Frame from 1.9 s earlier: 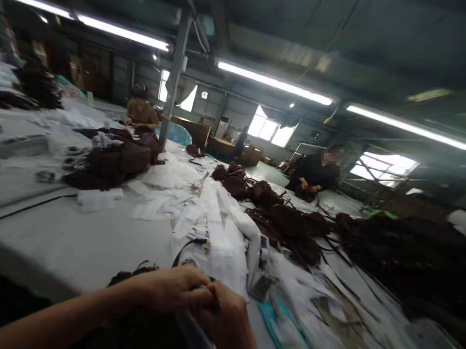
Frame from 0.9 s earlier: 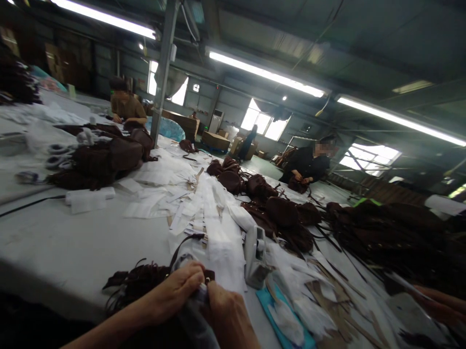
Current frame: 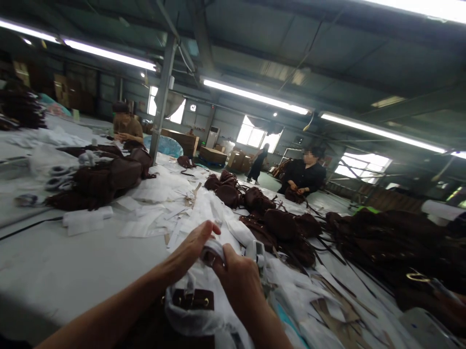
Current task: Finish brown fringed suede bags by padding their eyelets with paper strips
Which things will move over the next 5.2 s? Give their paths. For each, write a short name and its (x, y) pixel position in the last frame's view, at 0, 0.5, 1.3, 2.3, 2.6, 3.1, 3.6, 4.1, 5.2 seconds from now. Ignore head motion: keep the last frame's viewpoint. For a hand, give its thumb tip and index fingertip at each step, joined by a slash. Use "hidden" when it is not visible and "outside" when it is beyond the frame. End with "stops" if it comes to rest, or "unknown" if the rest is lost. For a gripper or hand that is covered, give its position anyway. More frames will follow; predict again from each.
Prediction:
white paper-wrapped bag strap: (213, 254) (215, 257) (209, 250) (195, 262) (194, 291) (167, 300) (167, 279) (182, 282) (196, 272)
left hand: (217, 219)/(218, 230) (221, 226)/(220, 229) (206, 215)/(198, 228) (196, 225)/(196, 231) (218, 291)/(219, 278) (162, 281)/(182, 276) (169, 246)/(173, 241) (185, 249)/(191, 247) (197, 239)/(195, 246)
right hand: (216, 251)/(216, 257) (214, 250)/(218, 254) (214, 257)/(211, 262) (198, 270)/(201, 274) (198, 292)/(205, 283) (213, 314)/(230, 310) (194, 310)/(192, 275) (188, 282)/(186, 287) (198, 275)/(199, 273)

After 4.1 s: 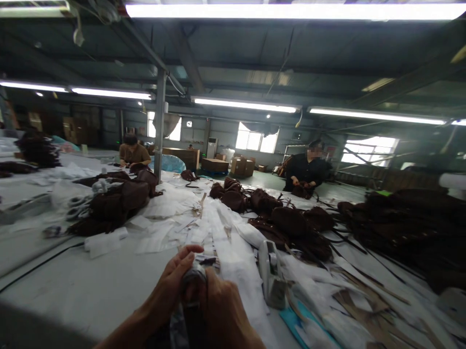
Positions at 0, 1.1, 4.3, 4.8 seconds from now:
white paper-wrapped bag strap: (194, 281) (205, 270) (79, 245) (129, 242)
left hand: (192, 249)/(199, 249) (202, 239)/(202, 248) (93, 217)/(88, 216) (131, 211)/(127, 216)
right hand: (200, 281)/(199, 288) (207, 272)/(208, 272) (201, 274)/(202, 266) (159, 251)/(161, 247)

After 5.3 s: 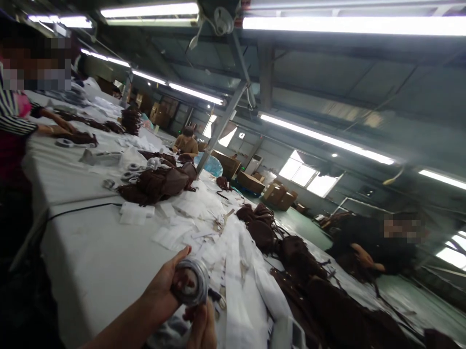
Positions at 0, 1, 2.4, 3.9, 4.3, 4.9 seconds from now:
white paper-wrapped bag strap: (190, 282) (175, 333) (153, 329) (149, 308) (152, 306) (156, 303)
left hand: (191, 246)/(183, 264) (195, 289)/(186, 296) (162, 282)/(160, 293) (169, 300)/(166, 306) (165, 286)/(168, 293) (170, 267)/(170, 277)

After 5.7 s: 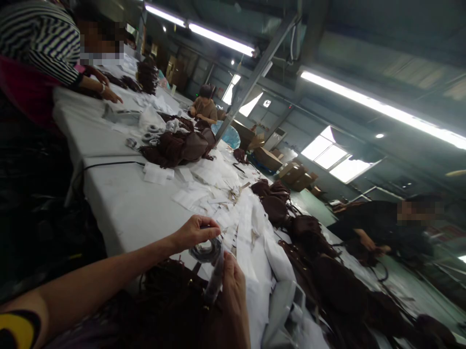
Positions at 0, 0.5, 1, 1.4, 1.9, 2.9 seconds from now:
white paper-wrapped bag strap: (207, 251) (205, 261) (197, 265) (202, 274) (214, 274) (198, 294)
left hand: (221, 233)/(218, 234) (222, 243)/(218, 246) (202, 217)/(205, 230) (209, 228)/(212, 239) (211, 249)/(212, 265) (206, 281)/(190, 289)
right hand: (230, 253)/(219, 257) (234, 257)/(226, 248) (208, 266)/(209, 261) (212, 272)/(208, 271) (220, 277)/(213, 276) (199, 292)/(199, 289)

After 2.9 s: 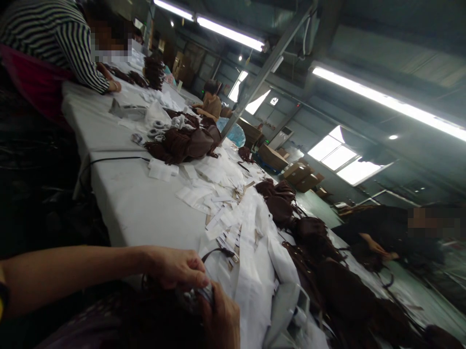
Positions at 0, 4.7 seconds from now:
white paper-wrapped bag strap: (200, 295) (210, 293)
left hand: (210, 283)/(193, 290) (210, 278)/(205, 287)
right hand: (202, 293)/(201, 289) (206, 316)/(202, 314)

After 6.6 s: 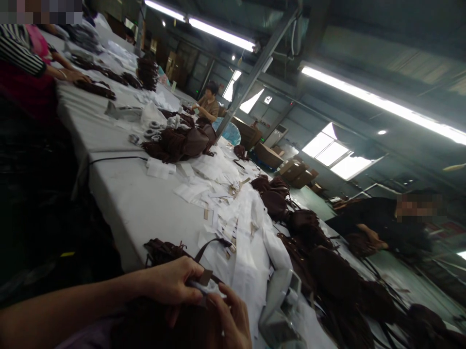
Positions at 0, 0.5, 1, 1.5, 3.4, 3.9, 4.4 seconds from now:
white paper-wrapped bag strap: (208, 289) (204, 299) (203, 310) (203, 296) (211, 300) (217, 295) (218, 306)
short white paper strip: (205, 288) (204, 299) (199, 314) (198, 298) (204, 295) (209, 289) (216, 305)
left hand: (206, 302)/(208, 303) (194, 317)/(199, 322) (189, 332)/(189, 336) (195, 312)/(194, 319) (209, 290)/(206, 298) (214, 286)/(211, 294) (222, 307)/(220, 307)
right hand: (215, 305)/(208, 294) (206, 301)/(205, 300) (208, 314)/(203, 322) (211, 305)/(200, 310) (301, 322)/(297, 326) (278, 338)/outside (227, 326)/(214, 338)

